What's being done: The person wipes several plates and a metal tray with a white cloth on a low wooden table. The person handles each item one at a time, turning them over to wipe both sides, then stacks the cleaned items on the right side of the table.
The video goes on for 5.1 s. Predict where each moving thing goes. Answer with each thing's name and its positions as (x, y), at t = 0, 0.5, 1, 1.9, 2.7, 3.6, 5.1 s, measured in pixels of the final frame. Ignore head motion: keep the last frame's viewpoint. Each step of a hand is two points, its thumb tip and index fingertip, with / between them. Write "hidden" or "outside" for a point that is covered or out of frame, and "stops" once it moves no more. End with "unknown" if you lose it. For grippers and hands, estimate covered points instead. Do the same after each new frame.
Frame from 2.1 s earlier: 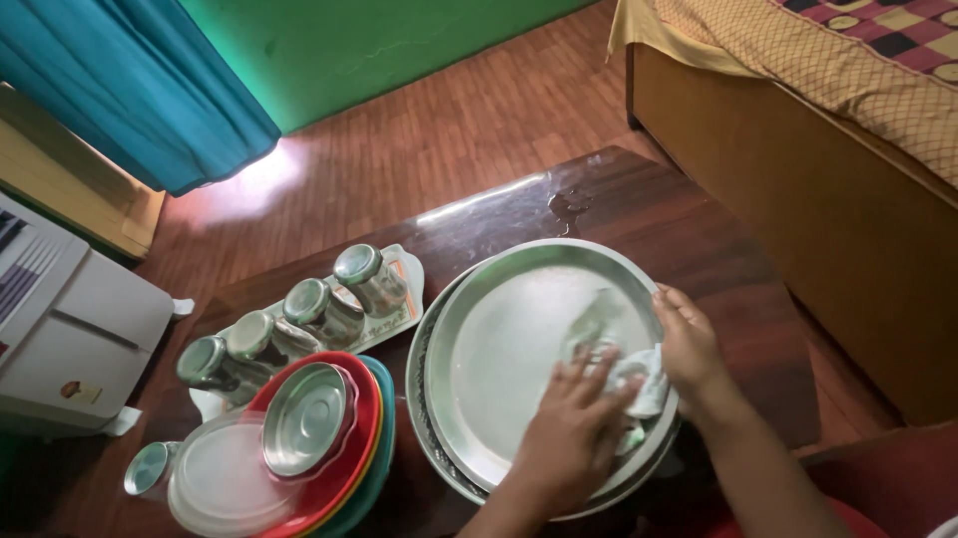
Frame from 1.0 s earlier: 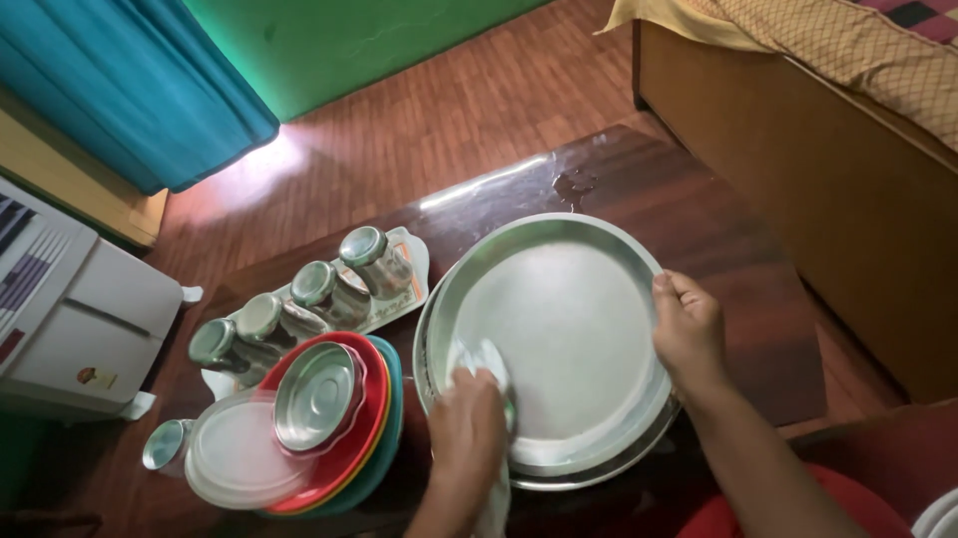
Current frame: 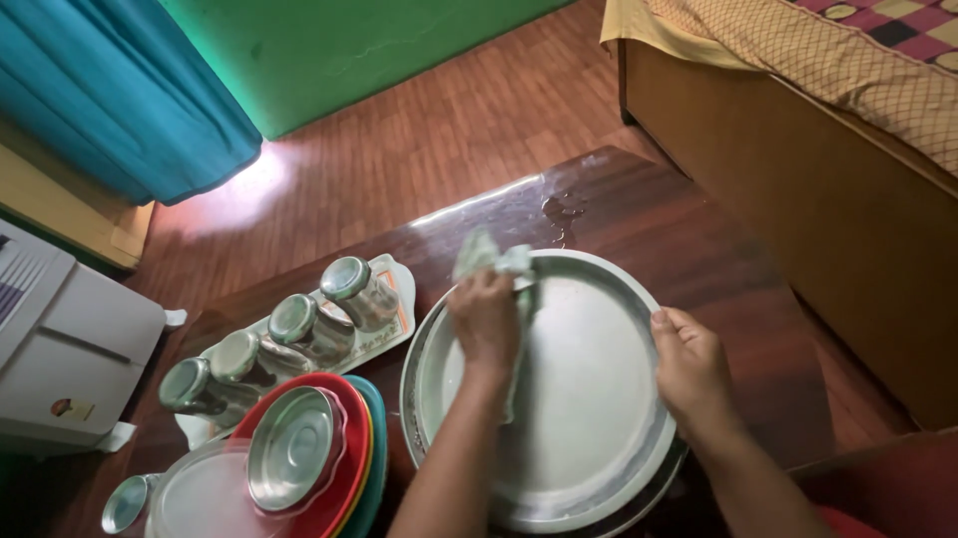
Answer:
plain round steel plate: (545, 389) (546, 391) (550, 387) (456, 326) (546, 392) stops
white cloth: (503, 276) (447, 321) (610, 318) (415, 524) (474, 504) (494, 445) (470, 344)
left hand: (506, 288)/(510, 282) (499, 338)/(463, 310) (606, 380)/(621, 341) (332, 404)/(338, 380) (460, 434)/(448, 431) (496, 375)/(491, 345) (526, 324)/(523, 306)
right hand: (658, 312)/(631, 320) (653, 315)/(625, 320) (665, 314)/(635, 315) (651, 303)/(629, 287) (650, 313)/(619, 317) (641, 322)/(619, 324) (657, 326)/(626, 327)

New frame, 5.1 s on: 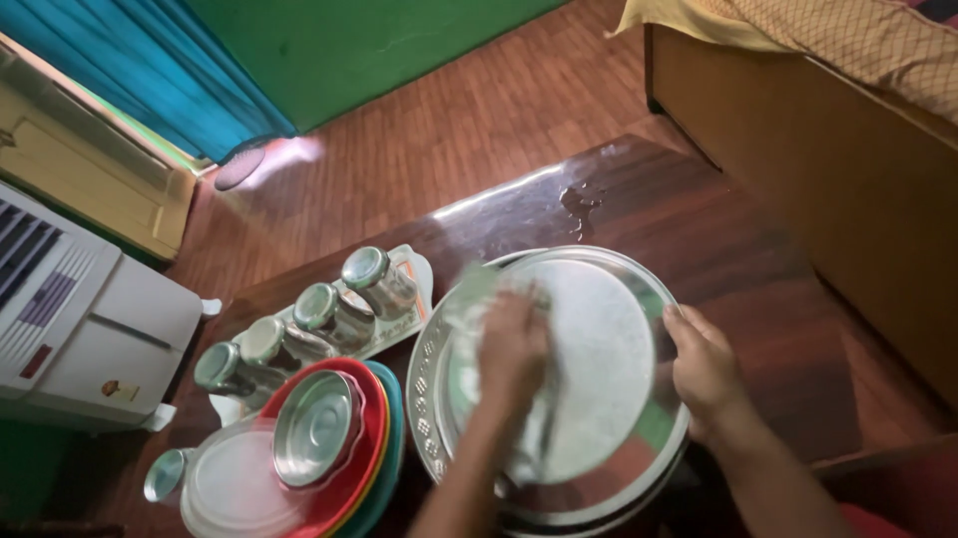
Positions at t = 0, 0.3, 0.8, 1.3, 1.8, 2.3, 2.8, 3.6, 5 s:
plain round steel plate: (563, 381) (567, 384) (550, 373) (558, 327) (553, 374) (561, 346) (574, 387) (563, 428) (596, 383)
white cloth: (486, 329) (553, 309) (569, 275) (458, 279) (524, 321) (471, 317) (553, 349) (513, 413) (447, 464)
left hand: (542, 309)/(539, 291) (597, 325)/(611, 284) (632, 297)/(635, 254) (435, 148)/(452, 168) (659, 201)/(614, 236) (473, 156)/(477, 201) (664, 204)/(628, 239) (633, 260)/(584, 303) (439, 485)/(462, 461)
right hand: (674, 310)/(642, 311) (666, 303)/(636, 308) (647, 307)/(630, 307) (684, 332)/(658, 366) (686, 332)/(661, 355) (687, 316)/(650, 330) (736, 323)/(717, 355) (711, 339)/(672, 346) (712, 297)/(684, 249)

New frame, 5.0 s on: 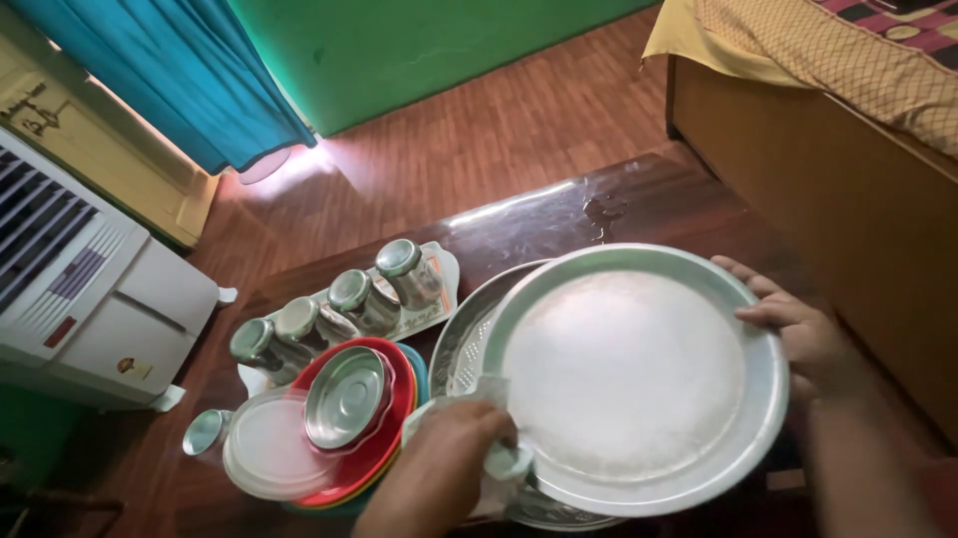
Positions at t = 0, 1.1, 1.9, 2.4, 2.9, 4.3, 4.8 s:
plain round steel plate: (633, 380) (595, 367) (593, 384) (592, 384) (596, 382) (594, 390) (590, 387)
white cloth: (494, 441) (609, 342) (644, 405) (543, 350) (641, 447) (603, 415) (654, 276)
left hand: (484, 460)/(508, 439) (610, 370)/(600, 326) (661, 370)/(655, 322) (548, 310)/(545, 290) (680, 396)/(696, 377) (615, 440)/(617, 439) (653, 294)/(661, 276)
right hand: (743, 309)/(717, 264) (685, 305)/(694, 278) (679, 304)/(685, 285) (681, 303)/(684, 286) (691, 299)/(689, 285) (685, 299)/(686, 289) (690, 287)/(693, 301)

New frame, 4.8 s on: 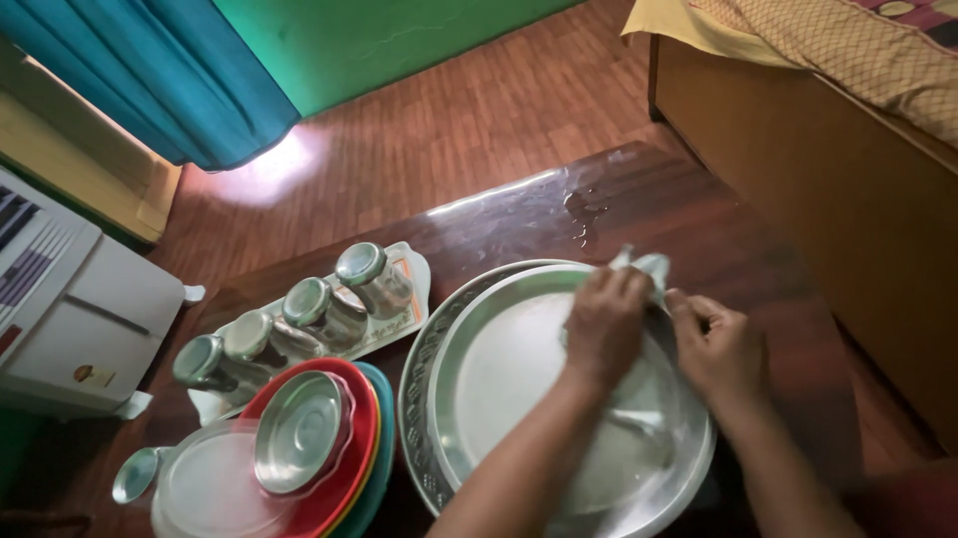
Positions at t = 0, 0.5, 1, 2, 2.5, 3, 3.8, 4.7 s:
plain round steel plate: (569, 403) (577, 409) (576, 414) (578, 408) (582, 413) (585, 410) (582, 400) (570, 378)
white cloth: (636, 284) (511, 366) (580, 369) (690, 454) (693, 517) (696, 512) (683, 520) (503, 373)
left hand: (635, 303)/(644, 283) (501, 342)/(482, 306) (572, 347)/(544, 306) (713, 460)/(731, 421) (722, 418)/(728, 417) (719, 411)/(720, 407) (716, 424)/(720, 422) (487, 361)/(491, 327)
right hand: (675, 295)/(678, 309) (670, 310)/(673, 307) (672, 304)/(675, 312) (682, 311)/(679, 312) (687, 315)/(685, 318) (689, 314)/(686, 318) (688, 309)/(688, 317) (664, 322)/(678, 308)

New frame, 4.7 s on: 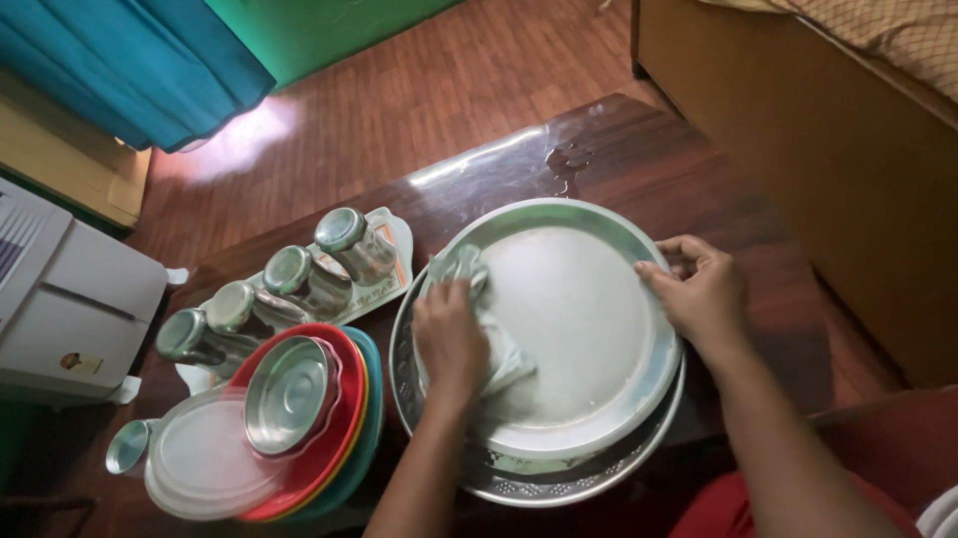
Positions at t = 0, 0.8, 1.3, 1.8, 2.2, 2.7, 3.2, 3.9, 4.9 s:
plain round steel plate: (549, 329) (553, 339) (553, 340) (549, 338) (550, 341) (596, 317) (927, 356) outside outside
white cloth: (482, 329) (511, 430) (577, 369) (486, 320) (602, 346) (561, 468) (708, 458) outside outside
left hand: (465, 317)/(468, 283) (499, 402)/(522, 392) (576, 398)/(576, 354) (475, 301)/(470, 269) (587, 283)/(590, 247) (529, 383)/(549, 377) (759, 314)/(701, 274) outside/(954, 408) outside
right hand: (640, 267)/(654, 253) (647, 264)/(656, 253) (644, 263)/(653, 254) (641, 261)/(649, 249) (646, 260)/(654, 255) (709, 245)/(712, 246) outside outside outside

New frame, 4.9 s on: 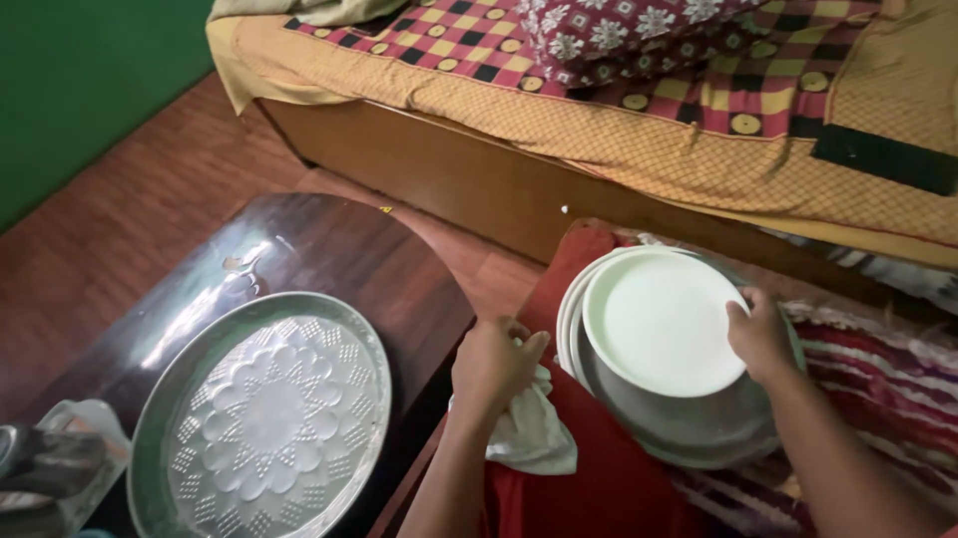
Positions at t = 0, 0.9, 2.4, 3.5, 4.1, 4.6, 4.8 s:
white cloth: (527, 426) (287, 469) outside (274, 476) (345, 361) (343, 383) (363, 391)
embossed round metal tray: (266, 418) (254, 432) (292, 423) (289, 413) (288, 406) (319, 423) (327, 424)
small white plate: (668, 321) (585, 348) hidden hidden hidden hidden hidden
left hand: (544, 338)/(527, 343) (263, 439)/(229, 436) (325, 513)/(344, 489) (237, 464)/(194, 437) (324, 321)/(301, 294) (404, 382)/(389, 346) (373, 355)/(357, 323)
right hand: (726, 300)/(734, 291) (324, 347)/(311, 301) (353, 300)/(336, 289) (366, 313)/(340, 279) (363, 303)/(337, 279) (350, 300)/(331, 289) (356, 300)/(340, 290)

